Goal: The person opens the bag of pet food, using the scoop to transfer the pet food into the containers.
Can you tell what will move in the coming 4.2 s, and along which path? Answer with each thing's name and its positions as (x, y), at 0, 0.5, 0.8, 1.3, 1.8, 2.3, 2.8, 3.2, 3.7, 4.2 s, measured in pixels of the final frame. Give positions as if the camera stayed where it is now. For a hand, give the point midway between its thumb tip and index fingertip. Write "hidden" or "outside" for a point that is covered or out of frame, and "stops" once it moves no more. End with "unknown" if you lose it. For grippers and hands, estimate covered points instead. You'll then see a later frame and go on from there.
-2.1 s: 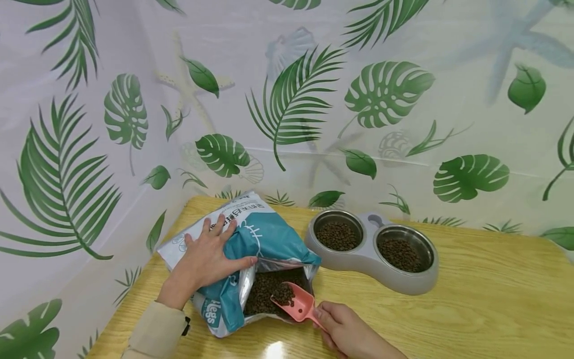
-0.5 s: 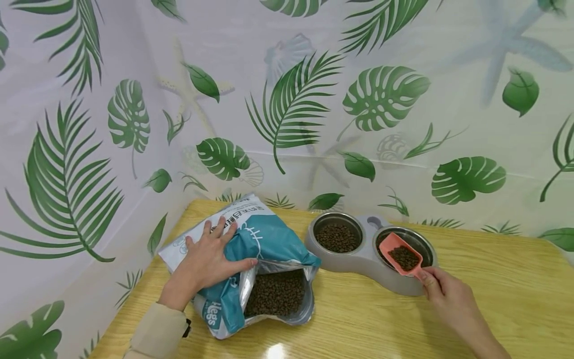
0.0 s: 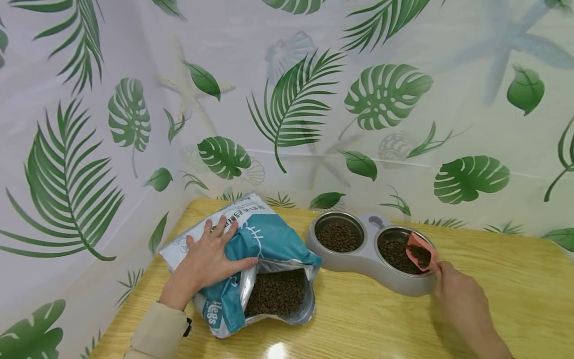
pink plastic scoop: (422, 254) (421, 253) (425, 250) (413, 251) (336, 292) (303, 309) (297, 304) (292, 304) (298, 304) (299, 298)
right hand: (431, 264) (428, 265) (433, 264) (421, 262) (360, 295) (325, 306) (314, 306) (308, 307) (319, 310) (322, 306)

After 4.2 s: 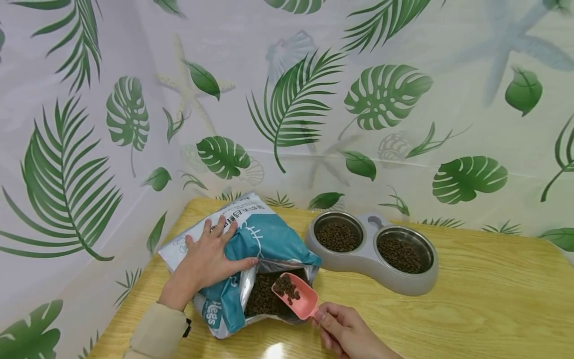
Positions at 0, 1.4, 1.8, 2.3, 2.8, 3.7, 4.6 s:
pink plastic scoop: (299, 298) (423, 251) (418, 249) (421, 249) (421, 247) (337, 295) (291, 313)
right hand: (321, 306) (428, 254) (422, 260) (427, 261) (425, 257) (363, 297) (314, 306)

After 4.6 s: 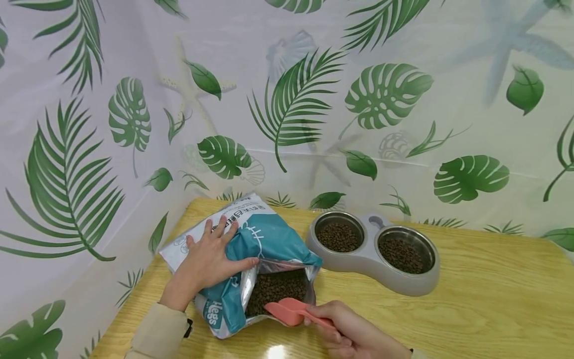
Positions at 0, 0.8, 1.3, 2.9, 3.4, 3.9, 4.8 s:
teal and white pet food bag: (245, 263) (245, 263) (245, 263) (245, 263) (245, 263) (246, 265) (241, 252)
pink plastic scoop: (291, 312) (300, 296) (328, 264) (470, 256) (475, 270) (482, 286) (482, 286)
right hand: (314, 305) (321, 304) (348, 288) (472, 271) unknown

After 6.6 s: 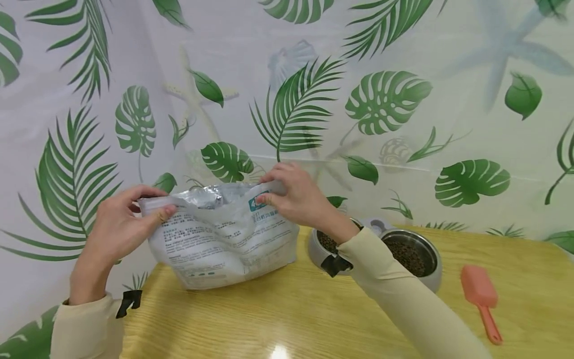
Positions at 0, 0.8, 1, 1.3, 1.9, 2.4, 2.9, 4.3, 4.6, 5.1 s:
left hand: (189, 202) (205, 212) (200, 216) (216, 216) (214, 218) (222, 218) (214, 216) (197, 225) (187, 221) (180, 221)
right hand: (270, 193) (263, 199) (267, 200) (255, 201) (253, 202) (251, 203) (244, 206) (250, 210) (270, 201) (284, 194)

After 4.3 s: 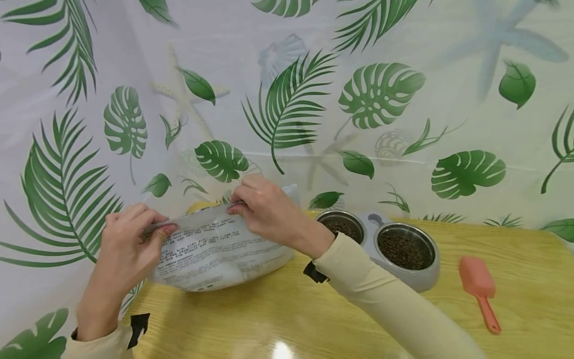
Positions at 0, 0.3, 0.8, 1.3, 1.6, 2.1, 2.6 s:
teal and white pet food bag: (219, 244) (220, 242) (218, 242) (218, 242) (216, 228) (214, 219) (216, 220)
left hand: (191, 226) (181, 222) (174, 222) (216, 269) (212, 258) (208, 244) (212, 244)
right hand: (244, 209) (264, 200) (278, 192) (295, 234) (285, 226) (283, 208) (294, 218)

